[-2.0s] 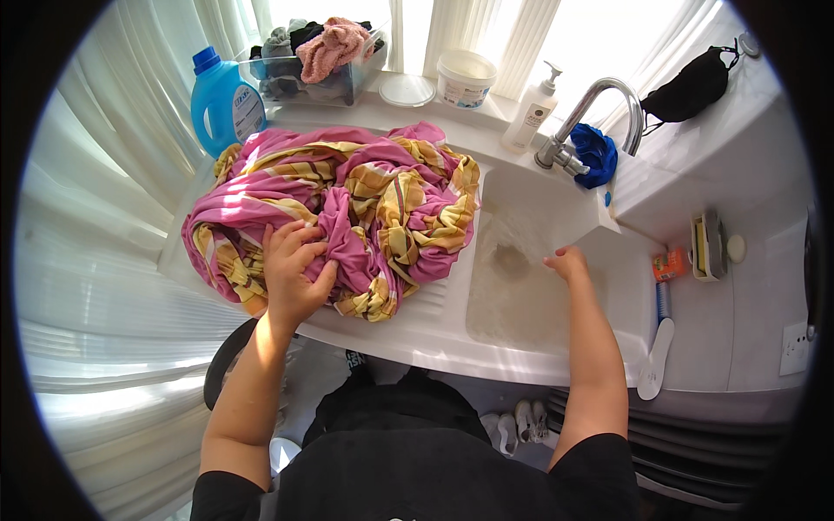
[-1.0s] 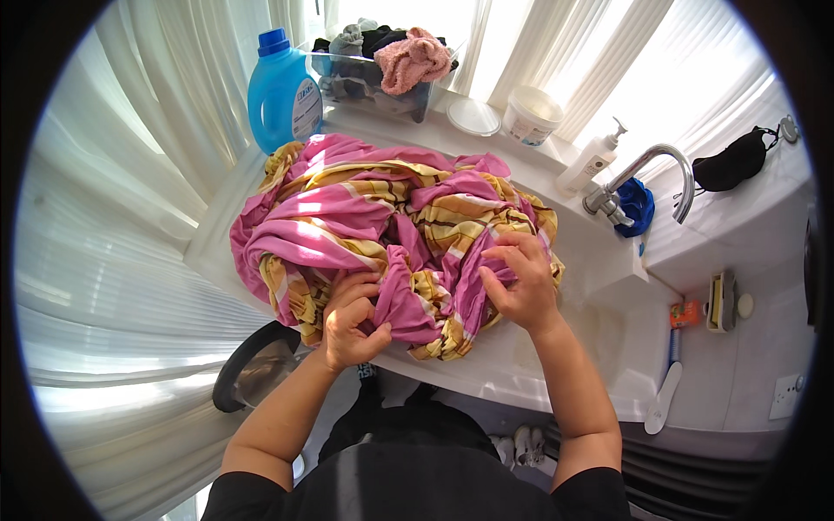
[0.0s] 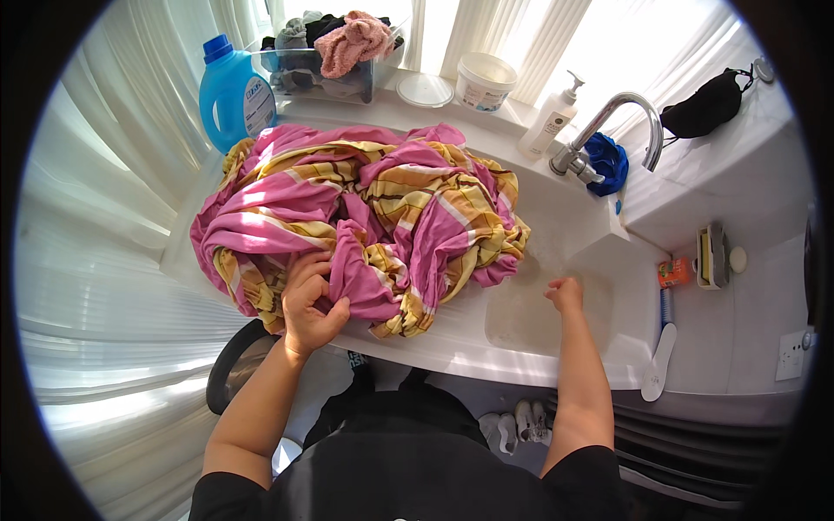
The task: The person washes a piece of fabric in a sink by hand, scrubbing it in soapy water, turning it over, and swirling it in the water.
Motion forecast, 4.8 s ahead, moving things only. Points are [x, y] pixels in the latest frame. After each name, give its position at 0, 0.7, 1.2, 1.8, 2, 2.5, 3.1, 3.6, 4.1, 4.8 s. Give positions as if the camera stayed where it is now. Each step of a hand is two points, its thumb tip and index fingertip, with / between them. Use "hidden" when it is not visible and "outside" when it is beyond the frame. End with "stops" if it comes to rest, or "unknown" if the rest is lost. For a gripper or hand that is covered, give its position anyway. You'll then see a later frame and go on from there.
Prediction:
pink and yellow striped fabric: [358, 224] [359, 220] [353, 214] [361, 208] [359, 207] [357, 208] [354, 217] stops
left hand: [344, 302]/[328, 299] [362, 251]/[346, 255] [381, 183]/[367, 194] [390, 181]/[378, 191] [386, 180]/[373, 190] [390, 183]/[373, 193] [371, 310]/[387, 261] [493, 284]/[495, 261] [554, 288]/[549, 271] [551, 306]/[542, 300]
right hand: [547, 293]/[553, 285] [564, 318]/[582, 280] [507, 256]/[516, 250] [370, 283]/[369, 285] [387, 311]/[385, 314] [533, 318]/[541, 306] [538, 242]/[554, 225] [545, 231]/[533, 227] [565, 234]/[526, 234] [560, 246]/[554, 250]

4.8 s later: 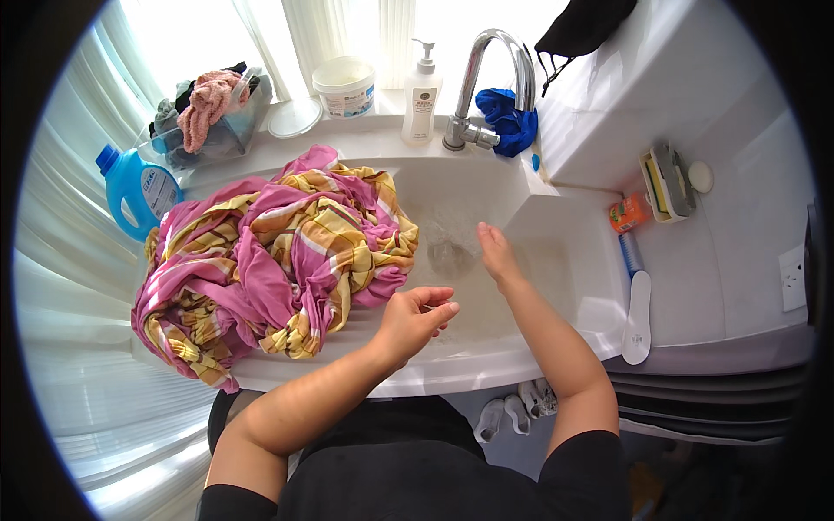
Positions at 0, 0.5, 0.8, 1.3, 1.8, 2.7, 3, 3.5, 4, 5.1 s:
left hand: [458, 305]/[454, 297] [437, 320]/[432, 313] [433, 314]/[429, 306] [417, 330]/[413, 321] [422, 330]/[419, 323] [367, 327]/[366, 311] [347, 324]/[346, 310] [343, 322]/[342, 308] [341, 319]/[340, 307] [348, 275]/[339, 235]
right hand: [477, 227]/[477, 231] [539, 249]/[548, 249] [565, 227]/[568, 233] [500, 264]/[506, 259] [537, 262]/[543, 256] [443, 212]/[447, 211] [345, 206]/[363, 220] [472, 223]/[480, 225] [514, 256]/[518, 246] [473, 233]/[477, 232]

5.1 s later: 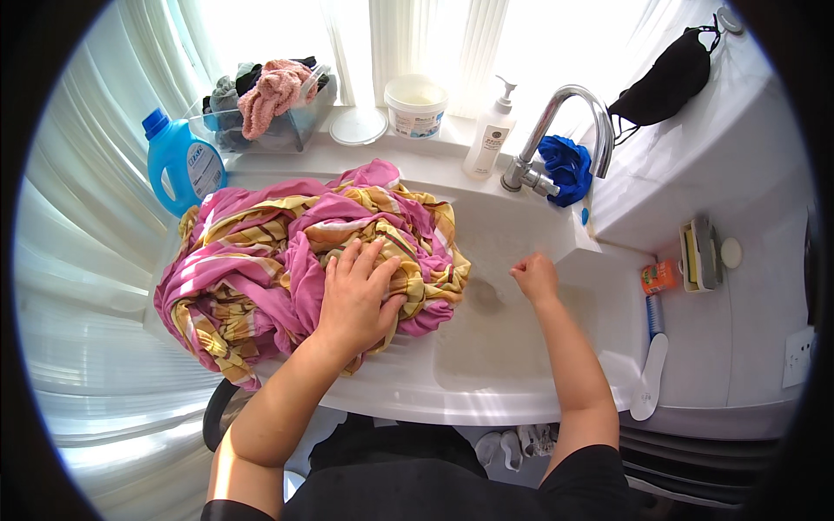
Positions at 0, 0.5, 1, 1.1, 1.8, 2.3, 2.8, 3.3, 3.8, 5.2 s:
left hand: [396, 298]/[395, 258] [414, 311]/[411, 273] [410, 323]/[403, 298] [409, 323]/[401, 298] [411, 323]/[404, 295] [389, 272]/[369, 227] [388, 274]/[370, 228] [404, 240]/[380, 192] [389, 299]/[374, 262] [361, 346]/[362, 311]
right hand: [512, 273]/[515, 271] [507, 271]/[509, 253] [412, 201]/[426, 203] [405, 203]/[420, 203] [501, 289]/[505, 285] [391, 209]/[391, 201] [428, 208]/[432, 208] [518, 285]/[509, 272] [505, 229]/[507, 216] [403, 229]/[408, 218]

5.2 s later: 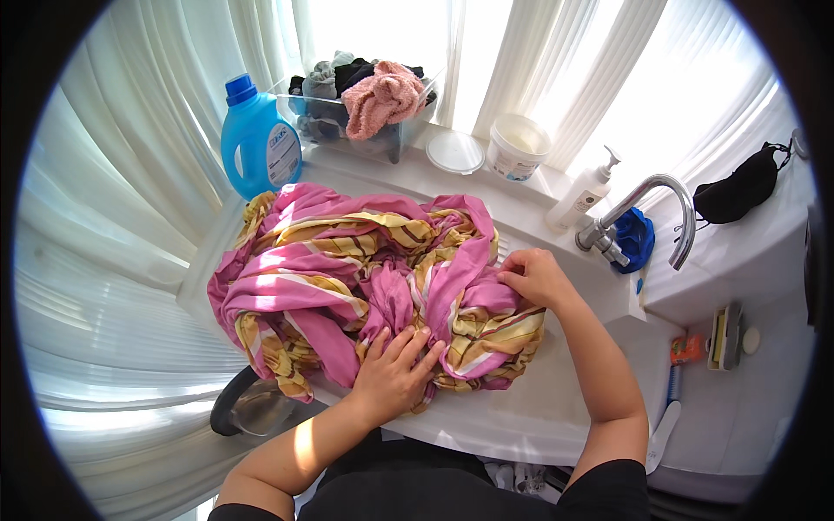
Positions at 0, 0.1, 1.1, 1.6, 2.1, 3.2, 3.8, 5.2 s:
pink and yellow striped fabric: [371, 289] [371, 289] [363, 290] [374, 296] [398, 299] [391, 297] stops
left hand: [429, 375]/[442, 344] [429, 375]/[442, 344] [431, 371]/[439, 345] [428, 370]/[439, 341] [424, 366]/[434, 339] [408, 349]/[411, 318] [406, 344]/[410, 314] [301, 248]/[304, 255]
right hand: [491, 271]/[496, 260] [498, 280]/[501, 268] [436, 288]/[436, 284] [508, 295]/[507, 292] [571, 354]/[570, 352] [573, 384]/[588, 375] [582, 338]/[594, 327] [543, 215]/[538, 215]

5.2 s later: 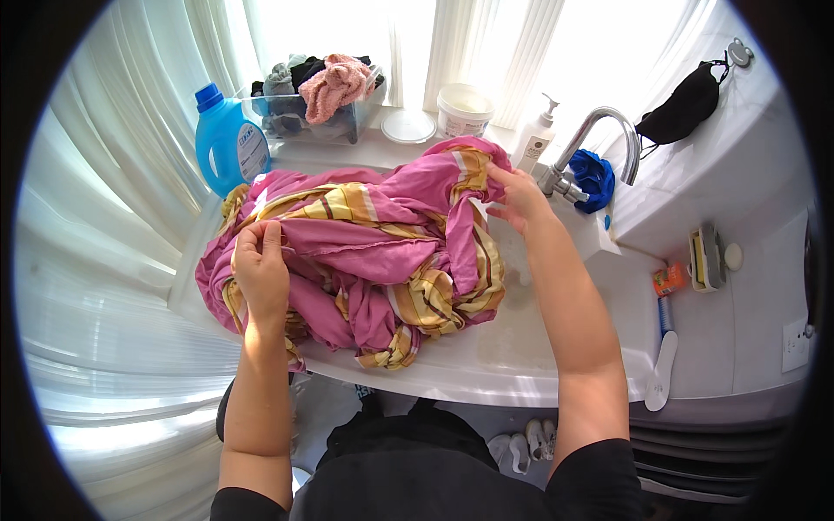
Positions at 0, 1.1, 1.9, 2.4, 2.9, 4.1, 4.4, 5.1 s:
left hand: [272, 219]/[276, 227] [369, 202]/[365, 176] [383, 272]/[382, 265] [381, 274]/[381, 267] [386, 274]/[384, 260] [431, 217]/[421, 217] [427, 195]/[418, 179] [341, 302]/[337, 295]
right hand: [490, 161]/[488, 165] [430, 204]/[438, 190] [420, 270]/[425, 255] [499, 263]/[501, 261] [554, 337]/[556, 327] [565, 320]/[565, 317] [568, 335]/[573, 330] [429, 244]/[436, 210]

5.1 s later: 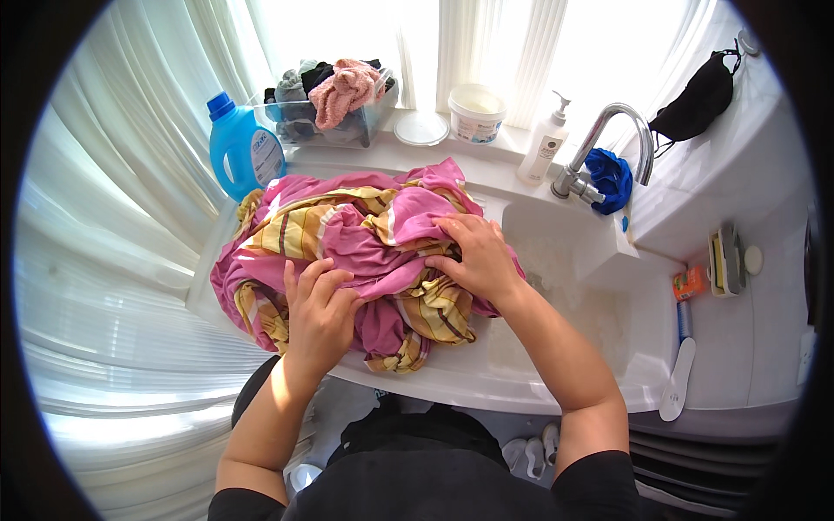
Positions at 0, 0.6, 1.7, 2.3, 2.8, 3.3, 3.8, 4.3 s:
pink and yellow striped fabric: [362, 264] [365, 263] [373, 264] [369, 261] [335, 253] [342, 257] [348, 252] [357, 247]
left hand: [356, 303]/[352, 297] [262, 290]/[255, 287] [387, 217]/[381, 225] [390, 321]/[398, 308] [183, 217]/[190, 224] [298, 271]/[285, 231] [346, 310]/[341, 281] [452, 200]/[445, 175]
right hand: [447, 248]/[456, 214] [521, 212]/[523, 211] [585, 326]/[593, 323] [496, 299]/[503, 263] [512, 150]/[503, 154] [427, 242]/[430, 219] [555, 350]/[556, 340] [536, 223]/[538, 222]

